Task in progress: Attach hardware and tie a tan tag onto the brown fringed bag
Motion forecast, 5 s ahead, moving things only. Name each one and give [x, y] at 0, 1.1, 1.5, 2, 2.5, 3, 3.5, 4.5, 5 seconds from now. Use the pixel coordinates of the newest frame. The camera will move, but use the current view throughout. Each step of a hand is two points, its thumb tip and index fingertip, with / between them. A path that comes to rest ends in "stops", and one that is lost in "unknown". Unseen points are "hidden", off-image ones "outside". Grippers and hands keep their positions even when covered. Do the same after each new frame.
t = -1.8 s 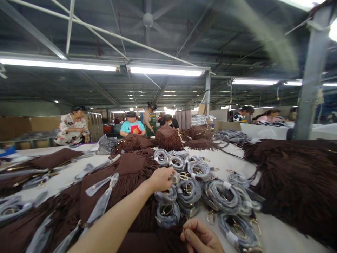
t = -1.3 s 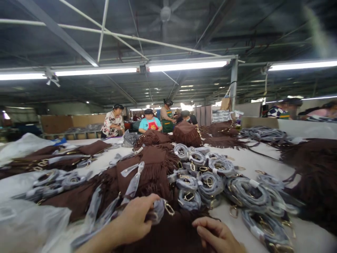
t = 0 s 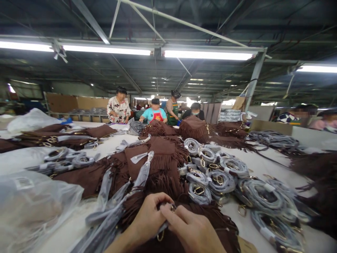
coiled plastic-wrapped strap with gold clasps: [163, 226] [173, 221] [177, 226] [173, 232] [184, 245] outside outside outside outside
brown fringed bag: [171, 239] [171, 239] [171, 239] [171, 239] [171, 239] [187, 240] [187, 236] [179, 230] [181, 227]
left hand: [169, 207]/[174, 208] [169, 196]/[171, 205] [172, 203]/[177, 209] [177, 197]/[178, 211] [189, 193]/[191, 203] outside [171, 209]/[167, 220] outside outside/[221, 244]
right hand: [175, 220]/[163, 208] [180, 194]/[174, 195] [178, 196]/[173, 198] [178, 206]/[171, 198] [188, 202]/[181, 202] [279, 232]/[280, 231] outside outside outside

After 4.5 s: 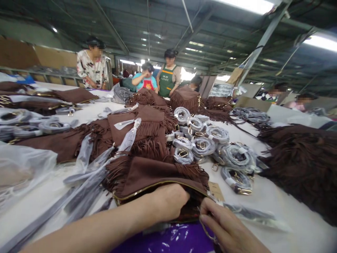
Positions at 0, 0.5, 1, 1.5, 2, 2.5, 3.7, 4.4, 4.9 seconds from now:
coiled plastic-wrapped strap with gold clasps: [216, 242] [220, 246] outside outside [213, 246] [212, 238] [196, 218] [196, 226] [196, 229]
left hand: [180, 201]/[186, 201] [184, 200]/[195, 190] [182, 192]/[192, 183] [185, 190]/[197, 183] [188, 185]/[195, 183] [200, 201]/[198, 201] [195, 190]/[197, 188] [195, 198]/[197, 190] [194, 198]/[196, 191]
right hand: [203, 214]/[206, 224] [206, 213]/[208, 221] [203, 205]/[203, 212] [200, 197]/[195, 203] [194, 198]/[190, 202] [204, 189]/[196, 192] [204, 195]/[202, 184] [201, 197]/[199, 183] [203, 197]/[203, 183]

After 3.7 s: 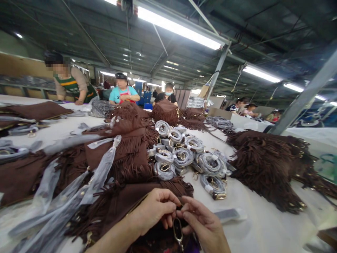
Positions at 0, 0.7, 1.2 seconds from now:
coiled plastic-wrapped strap with gold clasps: [180, 241] [180, 251] outside
left hand: [177, 209]/[179, 205] [177, 217]/[179, 208] [176, 217]/[179, 210]

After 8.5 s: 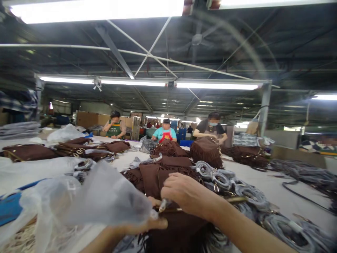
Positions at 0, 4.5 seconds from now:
brown fringed bag: [182, 228] outside
right hand: [170, 194]/[166, 202] [138, 238]/[143, 206]

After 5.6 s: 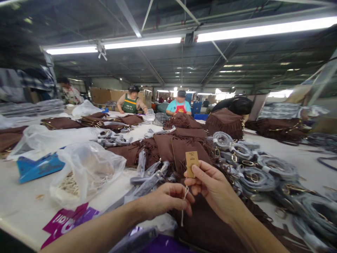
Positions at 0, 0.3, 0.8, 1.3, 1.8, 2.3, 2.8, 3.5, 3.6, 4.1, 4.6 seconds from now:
tan tag with white string: [192, 164] [213, 173] [215, 196] [218, 219] [216, 218] [215, 220] [214, 220] [212, 220] [212, 220] [209, 223] [205, 224]
wrist strap in clear plastic sleeve: [140, 235] [140, 235] [140, 235] [129, 245] [135, 249] [135, 251] [130, 252] [155, 222] [155, 222] [155, 225] [163, 242]
left hand: [186, 209]/[190, 201] [178, 197]/[177, 205] [188, 204]/[189, 212] [170, 220]/[168, 223] [165, 225]/[167, 228] [163, 229]/[167, 226] [168, 219]/[162, 234] [155, 227]/[159, 229] [156, 228]/[159, 229] [155, 232]/[159, 231] [158, 236]/[164, 232]
right hand: [191, 166]/[190, 171] [211, 176]/[209, 181] [195, 204]/[191, 187] [184, 215]/[188, 228] [187, 218]/[191, 232] [183, 223]/[186, 236] [182, 225]/[186, 238] [176, 220]/[175, 229] [176, 221]/[174, 228] [167, 228]/[168, 231] [171, 233]/[176, 252]

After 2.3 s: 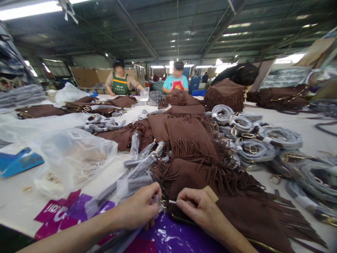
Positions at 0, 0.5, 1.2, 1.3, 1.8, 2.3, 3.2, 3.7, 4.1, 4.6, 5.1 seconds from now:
tan tag with white string: [210, 195] [209, 195] [207, 195] [207, 195] [204, 198] [201, 201] [158, 196] [160, 195] [160, 198] [164, 203] [162, 202]
wrist strap in clear plastic sleeve: [126, 235] [119, 241] [148, 205] [147, 205] [148, 208] [156, 223] stops
left hand: [158, 208]/[162, 204] [162, 199]/[157, 213] [150, 208]/[153, 209] [150, 208]/[153, 210] [149, 212]/[154, 210] [152, 216]/[159, 210] [153, 184]/[152, 191] [158, 192]/[157, 196] [157, 197]/[155, 204] [152, 195]/[150, 196] [153, 193]/[152, 194]
right hand: [177, 201]/[181, 211] [177, 202]/[181, 214] [171, 198]/[169, 207] [170, 199]/[169, 206] [163, 205]/[163, 208] [164, 214]/[171, 227] [159, 191]/[160, 199] [159, 188]/[159, 196] [159, 188]/[159, 194] [178, 206]/[170, 200] [181, 197]/[179, 200]

